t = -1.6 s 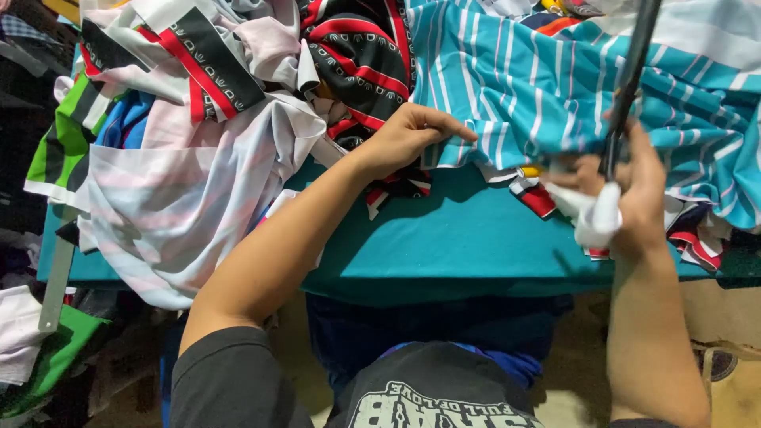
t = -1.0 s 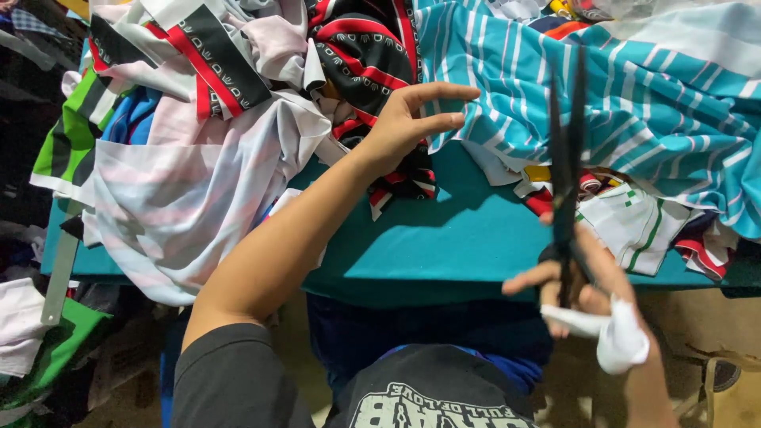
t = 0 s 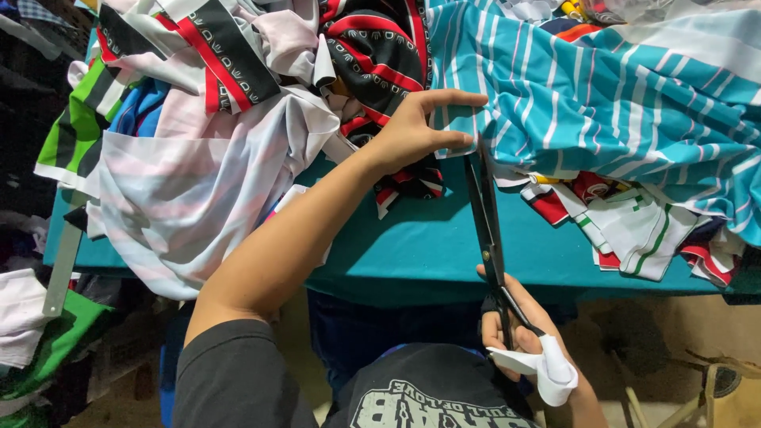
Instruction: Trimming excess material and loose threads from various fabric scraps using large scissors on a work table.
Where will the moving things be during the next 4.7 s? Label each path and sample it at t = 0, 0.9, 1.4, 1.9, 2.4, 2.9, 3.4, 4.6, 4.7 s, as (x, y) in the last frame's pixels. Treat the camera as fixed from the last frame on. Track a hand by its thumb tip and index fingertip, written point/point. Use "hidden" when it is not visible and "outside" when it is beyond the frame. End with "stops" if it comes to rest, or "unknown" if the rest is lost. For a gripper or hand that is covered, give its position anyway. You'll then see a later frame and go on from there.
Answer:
large black scissors with white-wrapped handle: (492, 256) (487, 251) (490, 236) (489, 230) stops
left hand: (472, 140)/(484, 100) (471, 139)/(485, 116) (475, 152)/(490, 99) (478, 157)/(490, 91) (478, 158)/(490, 91) (478, 146)/(488, 85) (478, 151)/(490, 88) (479, 157)/(488, 83) (480, 158)/(489, 84)
right hand: (517, 328)/(479, 267) (516, 325)/(472, 261) (504, 315)/(472, 248) (488, 306)/(473, 242) (475, 301)/(472, 242) (467, 296)/(473, 241) (478, 299)/(471, 241) (487, 304)/(472, 243) (487, 304)/(471, 243)

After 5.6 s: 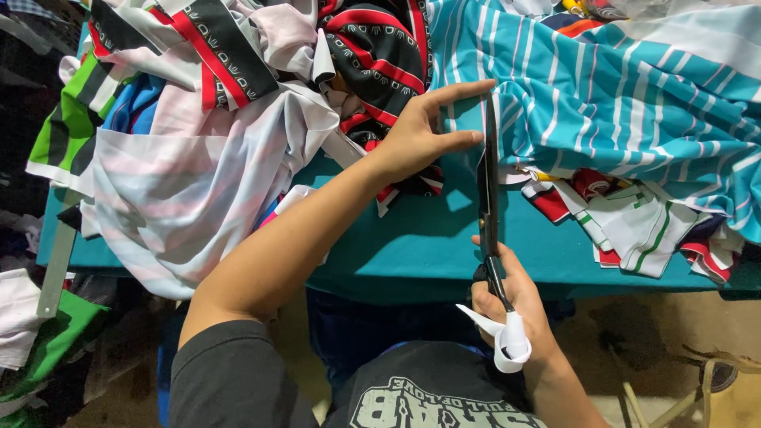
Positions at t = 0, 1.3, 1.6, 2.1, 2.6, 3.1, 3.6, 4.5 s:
left hand: (481, 137)/(490, 83) (476, 129)/(487, 86) (478, 147)/(489, 84) (481, 142)/(489, 84) (483, 151)/(490, 84) (482, 155)/(489, 82) (477, 137)/(485, 79) (481, 158)/(487, 75)

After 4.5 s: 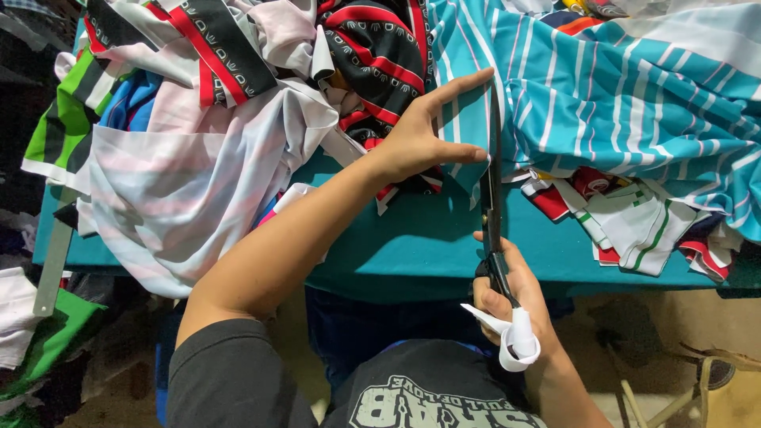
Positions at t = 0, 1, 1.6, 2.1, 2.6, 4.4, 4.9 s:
large black scissors with white-wrapped handle: (491, 220) (492, 220) (490, 220) (493, 218) (570, 261) (715, 108) (655, 48)
turquoise fabric with white stripes: (591, 100) (590, 101) (592, 101) (591, 100) (587, 99) (586, 90) (573, 85)
left hand: (481, 156)/(487, 73) (482, 159)/(488, 75) (478, 140)/(485, 75) (479, 135)/(486, 75) (440, 105)/(455, 63) (460, 139)/(484, 126) (467, 139)/(485, 135)
right hand: (483, 297)/(473, 236) (479, 290)/(474, 237) (476, 288)/(473, 236) (483, 291)/(475, 235) (563, 335)/(577, 257) (675, 81)/(670, 127) (593, 101)/(674, 40)

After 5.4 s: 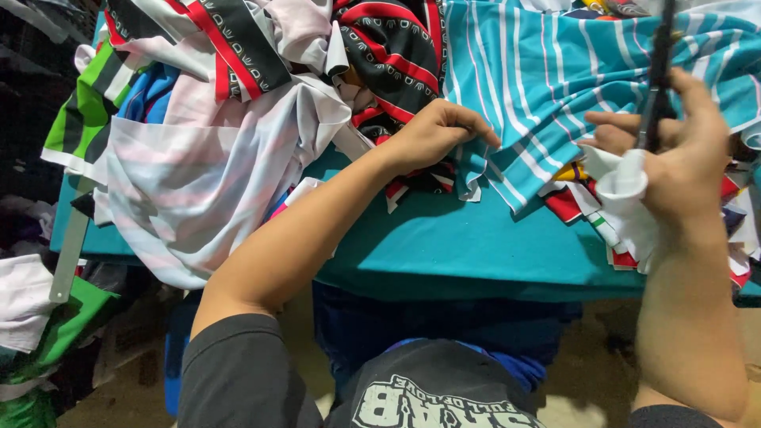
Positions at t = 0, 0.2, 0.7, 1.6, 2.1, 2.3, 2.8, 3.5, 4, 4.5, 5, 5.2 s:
large black scissors with white-wrapped handle: (656, 86) (622, 71) (600, 168) (517, 249) (508, 223) (507, 214) (508, 214) (503, 215) (499, 219) (504, 218) stops
left hand: (472, 132)/(498, 142) (479, 126)/(503, 124) (481, 119)/(496, 95) (483, 130)/(497, 85) (491, 149)/(498, 72) (495, 154)/(500, 72) (496, 156)/(500, 71) (487, 122)/(496, 68) (481, 108)/(497, 80) (489, 140)/(497, 68) (495, 149)/(494, 62) (496, 150)/(494, 62)
right hand: (590, 133)/(652, 66) (564, 135)/(617, 75) (597, 252)/(571, 187) (549, 326)/(511, 259) (517, 295)/(501, 239) (511, 295)/(496, 232) (502, 288)/(495, 230) (490, 288)/(497, 233) (491, 293)/(492, 236) (504, 294)/(493, 235) (498, 287)/(492, 230) (490, 286)/(494, 231)

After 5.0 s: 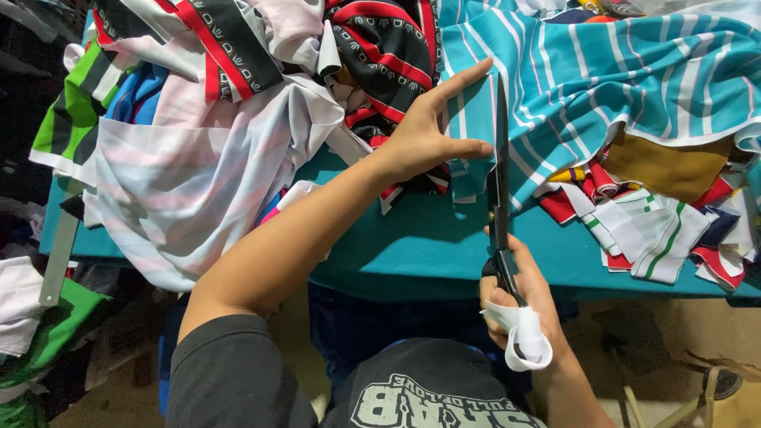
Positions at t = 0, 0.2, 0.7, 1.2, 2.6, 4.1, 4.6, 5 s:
left hand: (488, 150)/(486, 61) (489, 151)/(487, 61) (479, 122)/(484, 63) (488, 148)/(488, 61) (487, 151)/(491, 67) (482, 141)/(488, 63) (484, 147)/(490, 64) (484, 140)/(490, 65)

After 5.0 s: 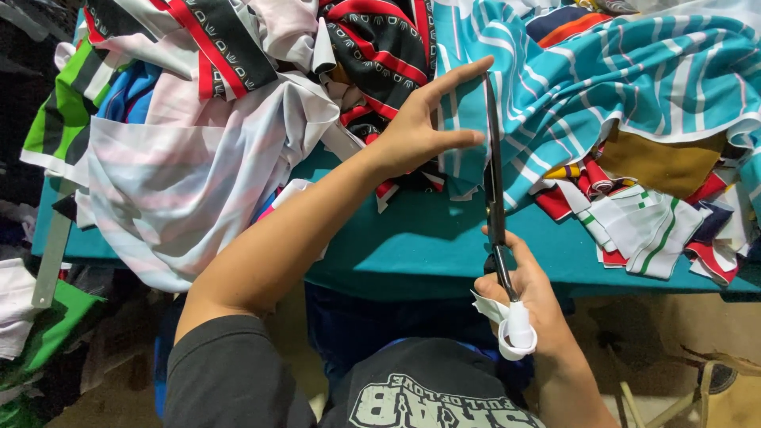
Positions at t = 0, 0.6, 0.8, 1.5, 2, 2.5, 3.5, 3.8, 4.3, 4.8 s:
left hand: (480, 137)/(485, 62) (479, 144)/(484, 62) (480, 146)/(485, 63) (477, 142)/(483, 60) (465, 98)/(477, 63) (476, 133)/(484, 63) (482, 138)/(482, 56) (477, 123)/(482, 63) (479, 144)/(483, 61) (478, 143)/(484, 61)

